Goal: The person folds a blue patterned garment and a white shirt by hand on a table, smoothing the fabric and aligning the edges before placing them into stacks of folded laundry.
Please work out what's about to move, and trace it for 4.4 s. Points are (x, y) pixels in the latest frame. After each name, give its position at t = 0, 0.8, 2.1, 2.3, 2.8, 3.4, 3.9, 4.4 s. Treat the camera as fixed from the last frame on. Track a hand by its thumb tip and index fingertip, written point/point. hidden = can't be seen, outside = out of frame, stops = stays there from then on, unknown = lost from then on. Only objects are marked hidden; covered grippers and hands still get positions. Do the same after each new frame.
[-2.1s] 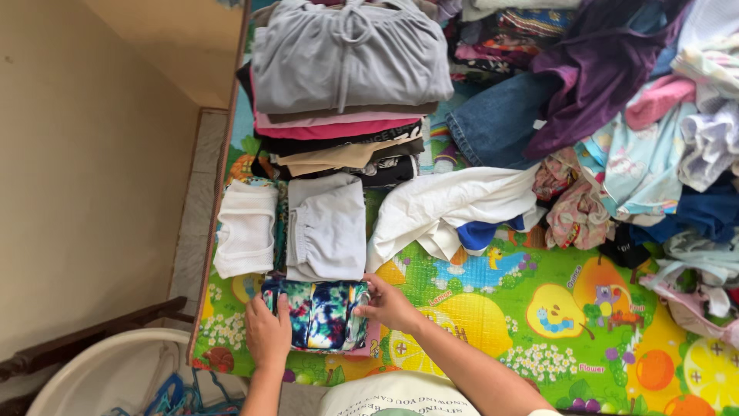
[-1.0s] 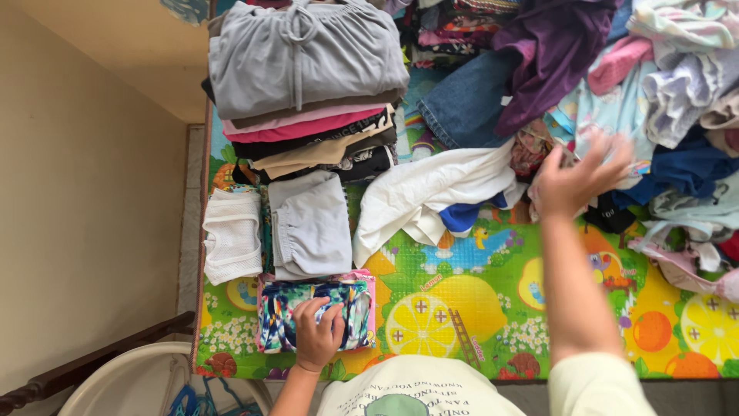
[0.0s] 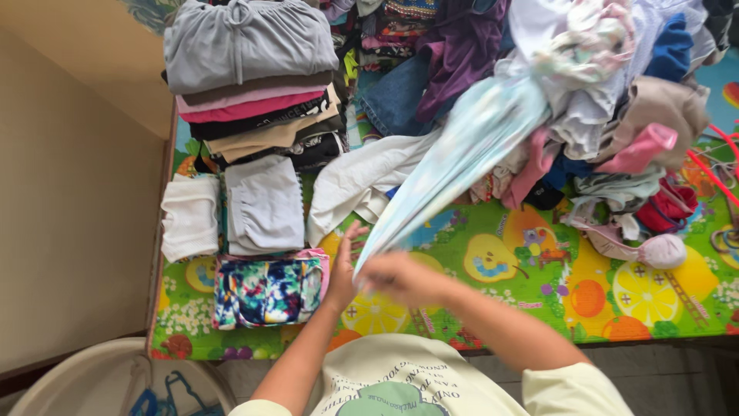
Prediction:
light blue cartoon-print shirt: (456, 156) (412, 273) (444, 254) (442, 248) (443, 257) (411, 258) (415, 255) (513, 225)
left hand: (375, 264)/(358, 227) (373, 285)/(371, 270) (440, 332)/(445, 323) (449, 307)/(438, 261) (427, 293)/(429, 271) (394, 262)/(388, 243) (409, 288)/(408, 249) (317, 246)/(321, 238)
right hand: (367, 288)/(361, 284) (402, 316)/(389, 317) (388, 219)/(376, 213) (394, 235)/(382, 227) (413, 222)/(403, 208) (426, 267)/(421, 265) (419, 306)/(419, 291) (667, 210)/(645, 204)

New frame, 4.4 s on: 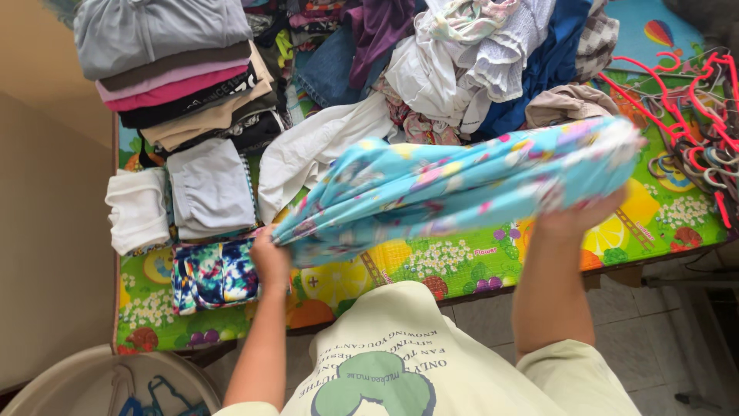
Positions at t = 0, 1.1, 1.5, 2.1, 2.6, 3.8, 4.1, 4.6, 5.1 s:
light blue cartoon-print shirt: (450, 185) (425, 240) (421, 236) (433, 224) (432, 226) (391, 250) (314, 272) (261, 309) (301, 271)
small crumpled pink floral cloth: hidden (346, 213) (346, 213) (346, 213) (346, 213) (346, 213) (346, 213) (343, 216) (416, 18)
left hand: (280, 237)/(284, 228) (431, 333)/(433, 318) (384, 256)/(388, 237) (393, 266)/(408, 251) (428, 296)/(440, 279) (394, 291)/(398, 285) (228, 276)/(252, 259) (199, 330)/(217, 293) (299, 278)/(291, 239)
right hand: (586, 151)/(567, 149) (398, 170)/(383, 162) (392, 230)/(380, 223) (438, 194)/(419, 183) (422, 196)/(403, 183) (343, 255)/(327, 248) (362, 268)/(336, 259) (356, 223)/(353, 189) (430, 74)/(440, 49)

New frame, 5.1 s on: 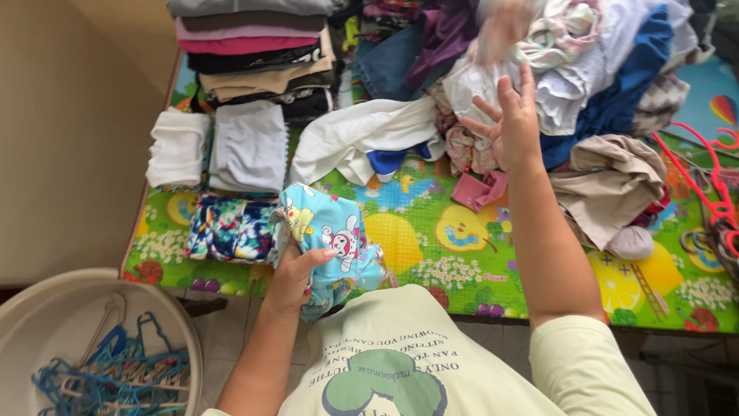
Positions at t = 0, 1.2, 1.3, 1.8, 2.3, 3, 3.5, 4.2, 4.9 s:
light blue cartoon-print shirt: (329, 245) (482, 119) (490, 131) (402, 226) (405, 227) (408, 226) (400, 222) (408, 223) (410, 222)
left hand: (328, 251)/(326, 213) (270, 133)/(218, 44) (276, 135)/(227, 62) (297, 273)/(301, 253) (302, 273)/(303, 259) (450, 290)/(459, 288) (456, 278)/(457, 277) (457, 274)/(459, 263) (442, 274)/(446, 265)
right hand: (502, 87)/(517, 65) (737, 101)/outside outside (488, 306)/(495, 293) (468, 308)/(489, 292) (469, 287)/(489, 272) (485, 278)/(481, 275) (473, 286)/(476, 278) (472, 304)/(474, 298)

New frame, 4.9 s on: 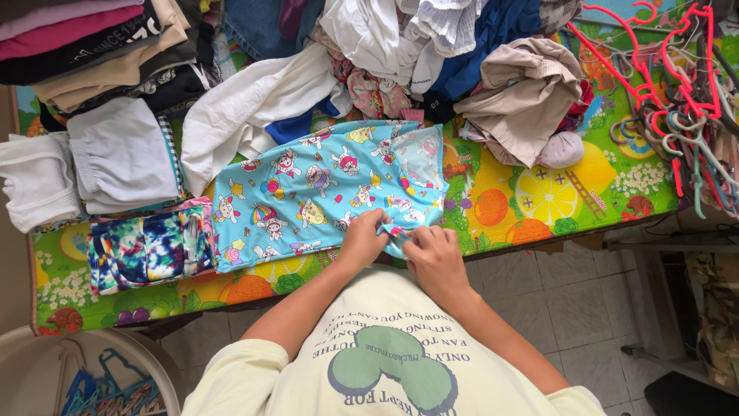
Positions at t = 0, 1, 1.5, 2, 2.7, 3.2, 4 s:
light blue cartoon-print shirt: (330, 191) (327, 199) (281, 223) (298, 221) (285, 215) (280, 215) (283, 221)
small pink garment: (412, 116) (412, 116) (395, 137) (452, 88) (531, 19) stops
left hand: (383, 233)/(383, 223) (301, 236)/(319, 228) (120, 296)/(144, 260) (224, 229)/(242, 221) (306, 225)/(299, 226) (288, 244)/(294, 227) (271, 244)/(276, 225)
right hand: (411, 258)/(410, 252) (399, 243)/(403, 230) (387, 180)/(400, 129) (466, 87)/(470, 82) (345, 214)/(353, 199) (367, 206)/(362, 204) (351, 244)/(359, 230)

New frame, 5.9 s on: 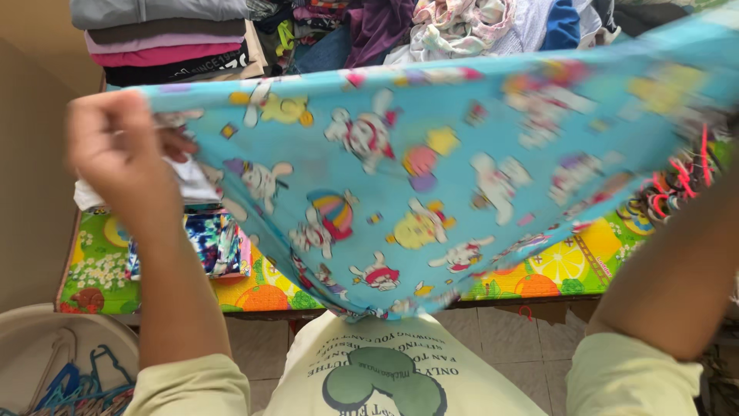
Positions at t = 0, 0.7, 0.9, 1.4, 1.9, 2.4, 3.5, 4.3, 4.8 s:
light blue cartoon-print shirt: (404, 173) (386, 217) (386, 217) (387, 221) (385, 228) (377, 217) (387, 163) (393, 155) (403, 172)
left hand: (136, 107)/(144, 120) (310, 222)/(303, 224) (353, 277)/(336, 285) (342, 273)/(335, 274) (311, 275)/(314, 262) (281, 270)/(284, 257) (244, 181)/(214, 144) (225, 91)/(196, 80) (208, 198)/(212, 184)
right hand: (722, 13)/(723, 15) (476, 193)/(476, 170) (503, 254)/(522, 250) (479, 304)/(501, 305) (503, 311)/(490, 307) (503, 233)/(504, 224) (585, 162)/(593, 163) (627, 85)/(615, 72) unknown

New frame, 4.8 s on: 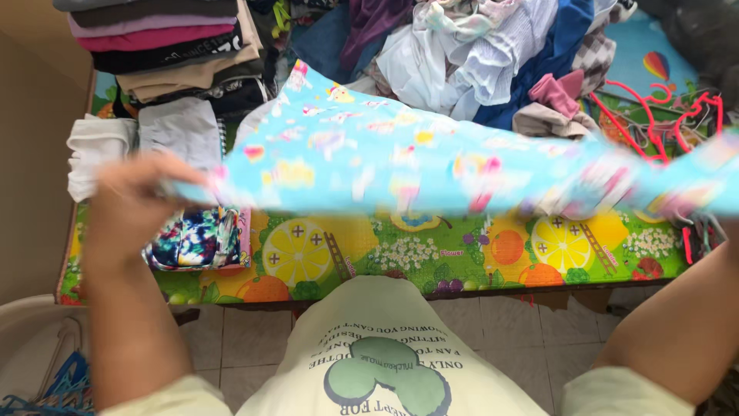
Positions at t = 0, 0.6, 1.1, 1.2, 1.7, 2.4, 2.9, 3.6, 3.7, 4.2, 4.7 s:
light blue cartoon-print shirt: (404, 162) (390, 232) (386, 211) (384, 211) (407, 178) (397, 177) (422, 153) (394, 220) (395, 222) (387, 220) (386, 217)
left hand: (200, 192)/(203, 177) (274, 305)/(268, 295) (284, 249)/(284, 237) (286, 251)/(289, 244) (258, 200)/(248, 175) (232, 129)/(224, 109) (235, 195)/(224, 165) (291, 279)/(291, 273) (290, 285)/(292, 276) (291, 296)/(300, 269) (290, 282)/(296, 253)

